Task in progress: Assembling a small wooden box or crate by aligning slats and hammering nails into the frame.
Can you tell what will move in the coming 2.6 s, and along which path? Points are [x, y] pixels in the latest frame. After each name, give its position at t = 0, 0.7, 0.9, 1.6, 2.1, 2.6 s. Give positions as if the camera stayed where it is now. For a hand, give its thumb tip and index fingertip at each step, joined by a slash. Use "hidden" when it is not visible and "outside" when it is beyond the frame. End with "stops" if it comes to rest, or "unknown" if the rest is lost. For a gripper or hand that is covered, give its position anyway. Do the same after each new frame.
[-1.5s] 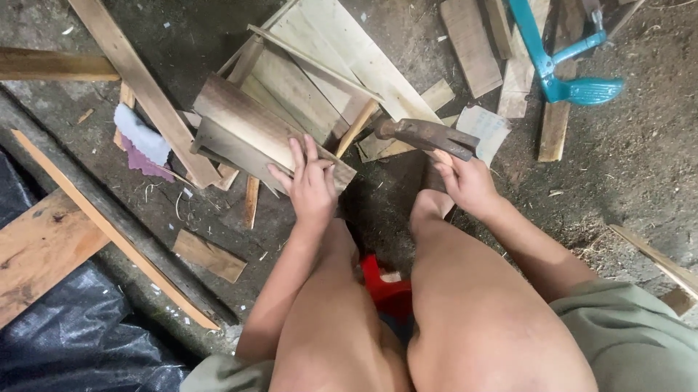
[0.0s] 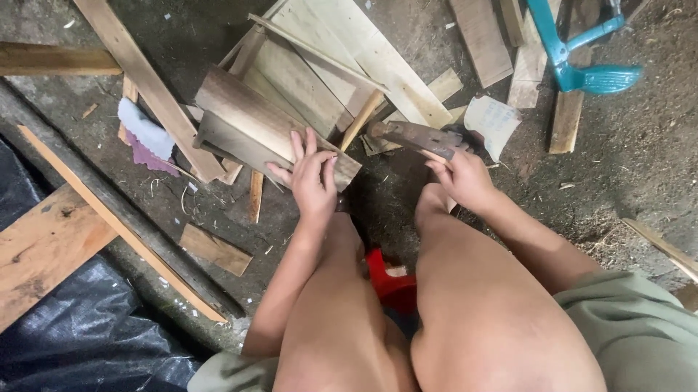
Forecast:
rusty claw hammer: [417, 138] [413, 139] [413, 139] [417, 145] [395, 173] [378, 164]
right hand: [430, 162]/[437, 154] [426, 163]/[433, 154] [428, 164]/[434, 153] [427, 169]/[426, 165] [414, 184]/[421, 180] [413, 174]/[416, 163]

